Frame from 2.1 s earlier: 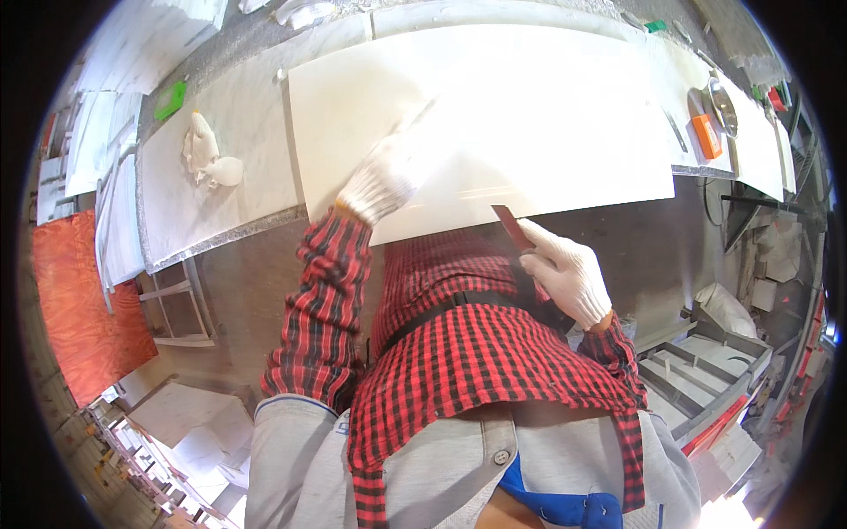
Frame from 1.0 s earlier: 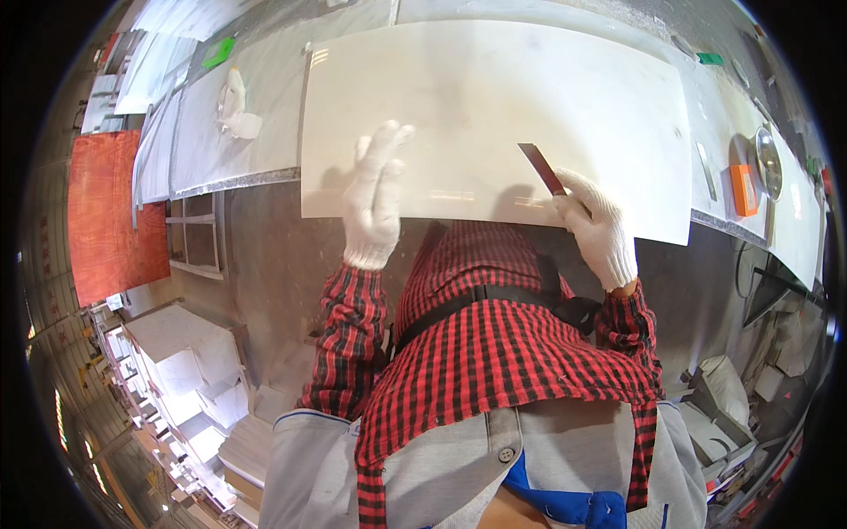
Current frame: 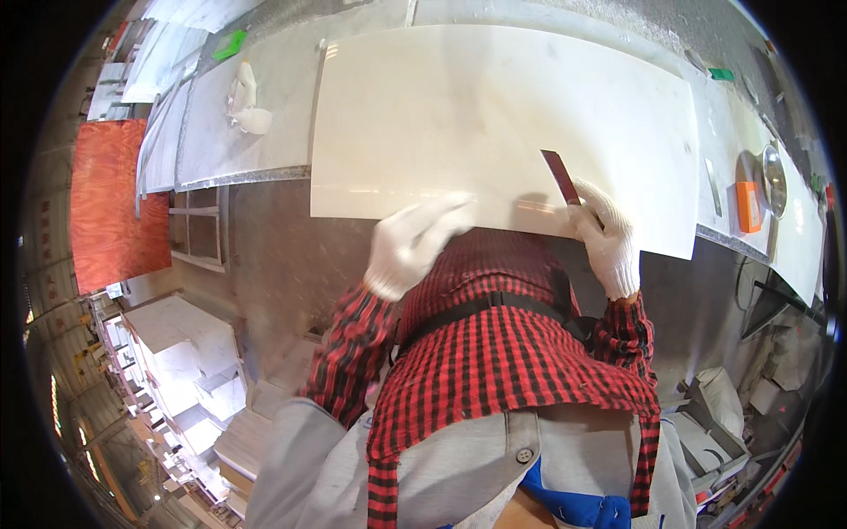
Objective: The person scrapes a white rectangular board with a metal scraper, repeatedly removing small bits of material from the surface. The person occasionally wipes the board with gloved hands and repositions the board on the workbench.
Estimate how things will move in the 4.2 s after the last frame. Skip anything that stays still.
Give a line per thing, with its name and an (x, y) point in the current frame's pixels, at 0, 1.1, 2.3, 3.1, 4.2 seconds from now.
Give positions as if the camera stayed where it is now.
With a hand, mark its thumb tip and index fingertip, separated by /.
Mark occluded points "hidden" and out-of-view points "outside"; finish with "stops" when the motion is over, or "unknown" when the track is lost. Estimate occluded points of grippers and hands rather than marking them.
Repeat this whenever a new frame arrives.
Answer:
metal scraper blade: (561, 179) (484, 165) (451, 129) (663, 186) (657, 174)
left hand: (442, 213)/(451, 191) (228, 258)/(251, 211) (333, 205)/(318, 168) (452, 191)/(458, 152) (453, 149)/(426, 60)
right hand: (575, 211)/(574, 186) (497, 194)/(486, 195) (460, 161)/(450, 162) (650, 202)/(649, 202) (645, 195)/(650, 198)

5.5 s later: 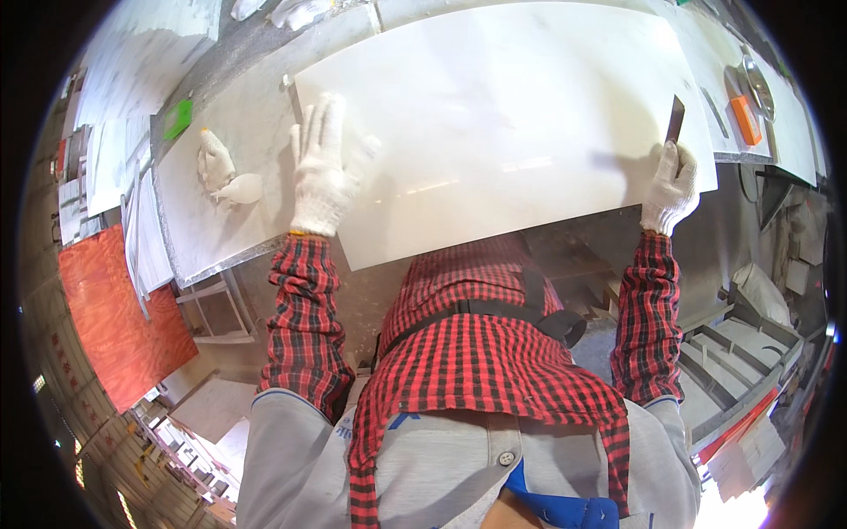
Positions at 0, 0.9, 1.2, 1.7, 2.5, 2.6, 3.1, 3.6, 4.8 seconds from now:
metal scraper blade: (674, 122) (679, 124) (658, 119) (425, 103) (409, 97) (421, 100) (350, 164) (420, 106) (395, 229)
left hand: (372, 142)/(335, 98) (388, 113)/(398, 86) (335, 88)/(326, 60) (351, 154)/(336, 123) (357, 154)/(344, 121) (358, 152)/(344, 121) (346, 155)/(308, 121) (348, 156)/(321, 119) (372, 162)/(383, 121)
right hand: (669, 144)/(673, 144) (673, 145)/(677, 145) (655, 147)/(648, 144) (430, 127)/(437, 107) (415, 122)/(418, 84) (414, 123)/(417, 88) (364, 205)/(360, 167) (417, 132)/(424, 103) (414, 257)/(407, 225)

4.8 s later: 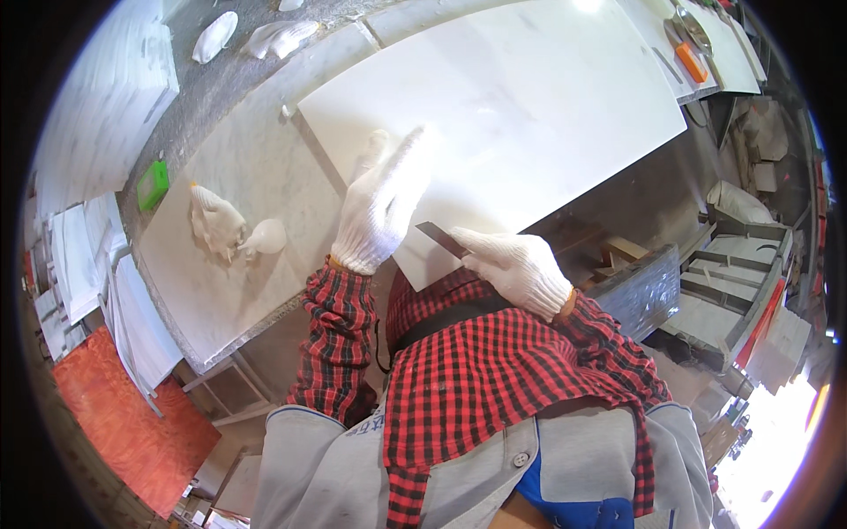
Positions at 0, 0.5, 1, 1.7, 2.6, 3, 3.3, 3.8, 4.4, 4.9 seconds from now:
metal scraper blade: (443, 239) (453, 238) (506, 217) (571, 168) (564, 161) (561, 155) (515, 121) (521, 132) (664, 93) (692, 42)
left hand: (414, 175)/(418, 132) (417, 192)/(424, 140) (417, 160)/(414, 112) (504, 166)/(494, 108) (383, 90)/(362, 48) (325, 90)/(311, 74) (323, 89)/(309, 76) (324, 87)/(312, 75) (310, 94)/(300, 80) (298, 114)/(283, 102)
right hand: (468, 260)/(455, 232) (478, 258)/(465, 231) (525, 247)/(519, 215) (586, 195)/(580, 170) (583, 185)/(575, 161) (582, 181)/(567, 151) (536, 149)/(519, 110) (539, 147)/(526, 124) (670, 115)/(671, 98) (695, 53)/(693, 50)

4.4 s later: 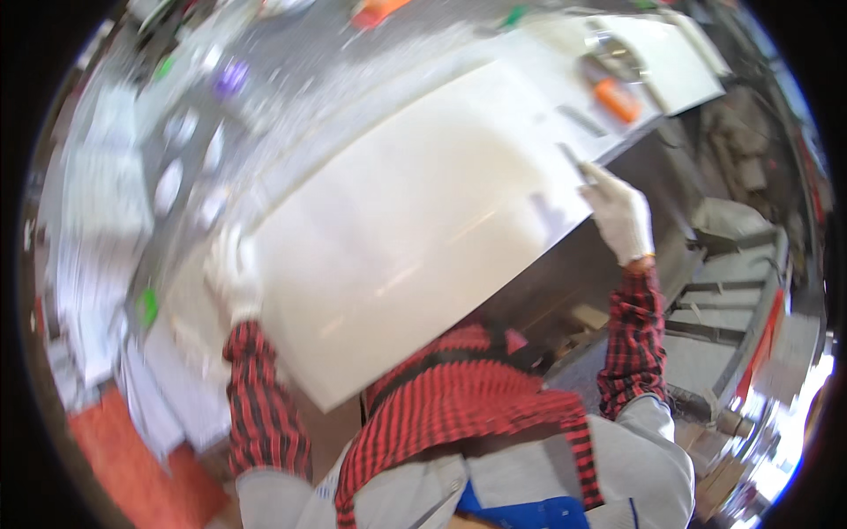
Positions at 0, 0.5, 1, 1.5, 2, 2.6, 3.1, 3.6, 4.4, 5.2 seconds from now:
metal scraper blade: (574, 164) (622, 72) (608, 67) (622, 68) (516, 125) (372, 247) (352, 249) (356, 245) (420, 224) (538, 155)
left hand: (244, 244)/(237, 230) (241, 260)/(230, 248) (241, 266)/(231, 253) (243, 264)/(232, 247) (241, 244)/(233, 233) stops
right hand: (583, 189)/(585, 166) (626, 85)/(625, 81) (619, 74)/(616, 74) (628, 78)/(627, 70) (536, 142)/(529, 120) (392, 262)/(375, 238) (377, 262)/(365, 243) (383, 259)/(373, 241) (436, 238)/(429, 212) (548, 178)/(548, 159)

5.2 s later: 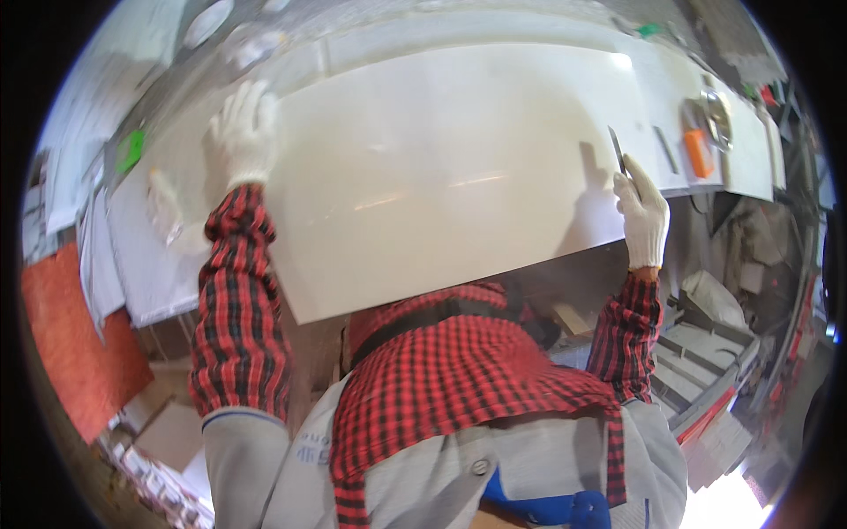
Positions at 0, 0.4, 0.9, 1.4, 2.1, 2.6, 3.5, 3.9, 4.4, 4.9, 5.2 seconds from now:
metal scraper blade: (619, 153) (713, 137) (701, 120) (655, 120) (476, 150) (452, 142) (485, 166) (523, 207) (452, 184) (423, 179) (442, 173)
left hand: (266, 100)/(261, 85) (251, 113)/(249, 98) (248, 122)/(243, 104) (259, 110)/(253, 98) (273, 98)/(266, 86) (261, 101)/(257, 84) (293, 95)/(297, 70) (298, 112)/(297, 84) (267, 210)/(267, 183) (294, 209)/(286, 179) (295, 208)/(288, 178)
right hand: (620, 178)/(625, 162) (710, 149)/(716, 143) (699, 128)/(699, 124) (716, 139)/(717, 130) (497, 172)/(490, 144) (474, 174)/(469, 146) (479, 197)/(482, 196) (509, 240)/(514, 219) (446, 205)/(456, 176) (424, 220)/(433, 198) (435, 209)/(443, 167)

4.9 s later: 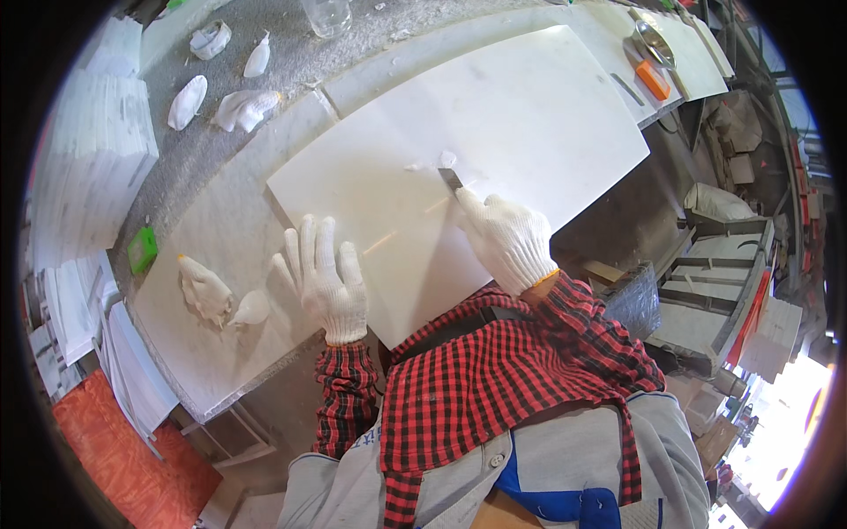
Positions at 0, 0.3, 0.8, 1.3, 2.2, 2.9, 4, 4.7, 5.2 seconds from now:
metal scraper blade: (454, 184) (473, 171) (457, 167) (426, 170) (460, 166) (469, 143) (529, 98) stops
small white squeeze bottle: (250, 308) (250, 308) (250, 308) (250, 308) (250, 308) (250, 308) (241, 304) (432, 213) (442, 192)
left hand: (344, 248)/(328, 222) (345, 246)/(330, 220) (346, 245)/(330, 220) (346, 244)/(332, 219) (341, 242)/(326, 221) (382, 274)/(359, 249) (257, 295)/(258, 310) (435, 227)/(416, 231) (441, 210)/(426, 221)
right hand: (467, 218)/(467, 197) (477, 203)/(472, 166) (466, 207)/(461, 176) (456, 193)/(446, 175) (496, 164)/(484, 167) (502, 132)/(483, 143) (545, 117)/(542, 95) stops

